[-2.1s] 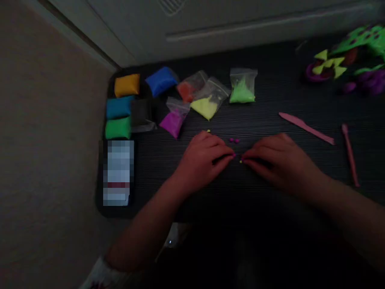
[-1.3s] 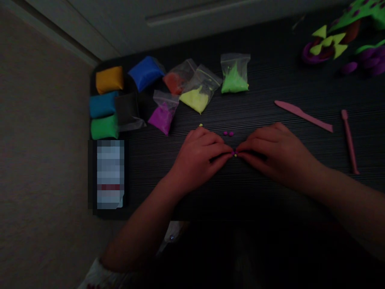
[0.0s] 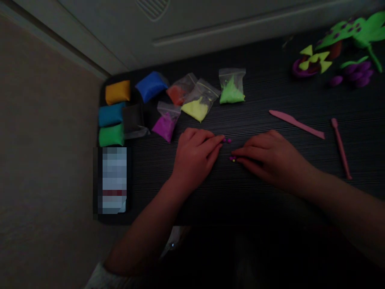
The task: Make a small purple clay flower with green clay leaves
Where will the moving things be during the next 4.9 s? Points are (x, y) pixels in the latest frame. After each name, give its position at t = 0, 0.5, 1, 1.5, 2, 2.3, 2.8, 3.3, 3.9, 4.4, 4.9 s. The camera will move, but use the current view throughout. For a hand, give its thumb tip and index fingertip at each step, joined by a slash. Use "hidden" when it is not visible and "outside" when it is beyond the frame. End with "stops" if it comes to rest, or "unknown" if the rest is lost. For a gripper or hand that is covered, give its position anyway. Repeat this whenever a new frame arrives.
tiny purple clay petal: (225, 140) (224, 142) (230, 155) (230, 157) hidden hidden hidden hidden hidden hidden hidden
tiny purple clay petal: (229, 141) (229, 141) (229, 141) (229, 141) (229, 141) (229, 141) (229, 141) (230, 141) (238, 146) (237, 148) (242, 157)
left hand: (220, 147)/(225, 137) (222, 146)/(223, 140) (227, 162)/(228, 156) (228, 161)/(229, 156) (228, 162)/(229, 156) (228, 163)/(232, 153) (229, 162)/(232, 154) (228, 146)/(229, 135) (234, 153)/(236, 145) (234, 154)/(235, 146) (224, 160)/(234, 148)
right hand: (242, 162)/(233, 156) (242, 161)/(236, 156) (242, 160)/(236, 155) (243, 160)/(237, 155) (242, 160)/(235, 154) (244, 161)/(238, 154) (242, 159)/(239, 157) (245, 156)/(239, 151) (243, 150)/(240, 148) (247, 155)/(240, 146) (250, 163)/(245, 157)

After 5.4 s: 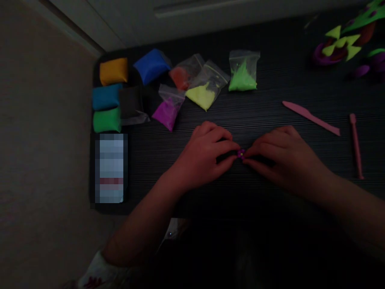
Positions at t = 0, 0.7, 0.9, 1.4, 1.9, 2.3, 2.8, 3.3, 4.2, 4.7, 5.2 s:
right hand: (250, 163)/(247, 157) (252, 160)/(248, 154) (253, 159)/(248, 154) (253, 158)/(248, 153) (253, 157)/(249, 152) (253, 157)/(249, 153) (254, 158)/(248, 154) (258, 156)/(251, 153) (256, 158)/(249, 153) (255, 160)/(249, 148) (254, 158)/(249, 153)

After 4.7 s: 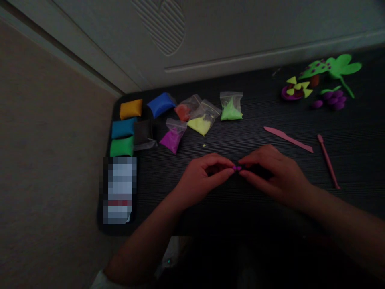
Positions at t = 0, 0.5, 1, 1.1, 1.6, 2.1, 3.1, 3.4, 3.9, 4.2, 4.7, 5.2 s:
small purple clay flower with yellow center: (237, 169) (238, 168) (237, 160) stops
zip bag of purple clay: (173, 136) (173, 136) (173, 136) (173, 136) (173, 136) (173, 136) (187, 140) (229, 158) (234, 161) (235, 164) (230, 159) (222, 155)
small pinch of purple clay: hidden hidden hidden hidden hidden hidden hidden hidden hidden hidden (254, 147) (277, 139)
left hand: (233, 172)/(236, 169) (234, 171)/(237, 169) (223, 159)/(225, 154) (222, 161)/(224, 156) (237, 166)/(237, 156) (233, 161)/(235, 153) (193, 145)/(185, 130) (225, 167)/(229, 147) (229, 169)/(234, 151) (232, 173)/(236, 154) (226, 168)/(227, 150) (222, 164)/(219, 146)
right hand: (246, 176)/(240, 166) (245, 174)/(241, 170) (244, 164)/(242, 161) (245, 164)/(243, 158) (248, 161)/(244, 159) (251, 159)/(245, 155) (257, 157)/(250, 151) (252, 169)/(244, 163) (255, 168)/(244, 163) (249, 170)/(240, 162) (260, 158)/(255, 156) (276, 141)/(265, 143)

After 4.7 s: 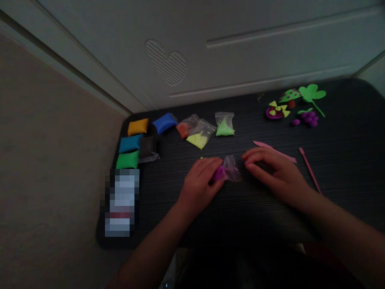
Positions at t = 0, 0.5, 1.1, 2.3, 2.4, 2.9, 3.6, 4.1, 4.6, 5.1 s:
zip bag of purple clay: (225, 170) (218, 166) (215, 164) (228, 175) (229, 175) (231, 177) (228, 173) (231, 177) (231, 177) (224, 171)
small pinch of purple clay: (244, 159) (262, 152) (277, 157) hidden hidden hidden hidden hidden hidden (253, 164)
left hand: (222, 178)/(222, 162) (219, 174)/(215, 158) (216, 172)/(212, 156) (227, 183)/(229, 167) (227, 183)/(230, 167) (229, 185)/(232, 169) (227, 181)/(228, 166) (232, 186)/(232, 169) (232, 186)/(233, 170) (226, 180)/(224, 163)
right hand: (249, 169)/(245, 166) (261, 153)/(252, 155) (276, 152)/(273, 159) (246, 182)/(237, 178) (245, 180)/(236, 176) (242, 181)/(234, 178) (244, 176)/(243, 177) (240, 182)/(236, 180) (241, 179)/(240, 180) (253, 164)/(253, 165)

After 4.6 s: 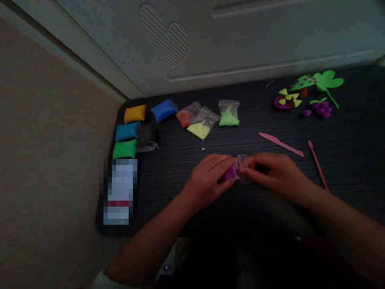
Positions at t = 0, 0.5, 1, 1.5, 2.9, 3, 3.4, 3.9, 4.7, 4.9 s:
zip bag of purple clay: (234, 169) (226, 163) (225, 162) (225, 161) (232, 169) (233, 169) (235, 170) (226, 163) (202, 149) (203, 149)
small pinch of purple clay: hidden (259, 156) (262, 152) (271, 146) hidden hidden hidden (253, 159) (259, 149) (262, 147)
left hand: (234, 178)/(236, 162) (228, 172)/(227, 155) (227, 171)/(225, 154) (227, 171)/(225, 154) (231, 179)/(235, 162) (231, 179)/(235, 162) (233, 179)/(236, 163) (225, 171)/(226, 155) (206, 157)/(200, 141) (207, 157)/(201, 141)
right hand: (245, 172)/(243, 173) (258, 156)/(258, 158) (262, 156)/(255, 149) (269, 148)/(265, 150) (246, 174)/(238, 169) (245, 172)/(238, 168) (242, 173)/(238, 172) (253, 161)/(251, 160) (261, 148)/(251, 147) (261, 147)/(254, 147)

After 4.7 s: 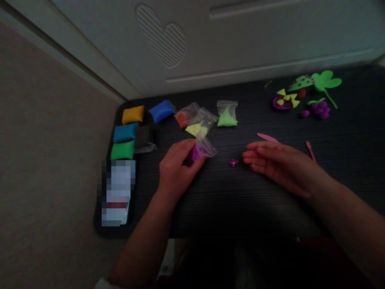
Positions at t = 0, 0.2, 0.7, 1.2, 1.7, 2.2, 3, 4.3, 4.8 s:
zip bag of purple clay: (200, 150) (201, 150) (200, 150) (199, 149) (180, 142) (178, 141) (174, 144) stops
small pinch of purple clay: (256, 150) (260, 148) (268, 143) (251, 148) (236, 146) (254, 141) (276, 129) (268, 135) (265, 136)
left hand: (204, 158)/(198, 142) (205, 158)/(199, 142) (205, 158)/(198, 142) (204, 157)/(197, 141) (189, 146)/(179, 135) (184, 145)/(174, 136) (232, 143)/(232, 126) unknown
right hand: (258, 149)/(249, 148) (258, 148)/(252, 148) (268, 142)/(270, 153) (256, 151)/(252, 139) (241, 148)/(237, 148) (255, 141)/(258, 139) (280, 129)/(276, 126) (270, 137)/(267, 138) (269, 140)/(264, 131)

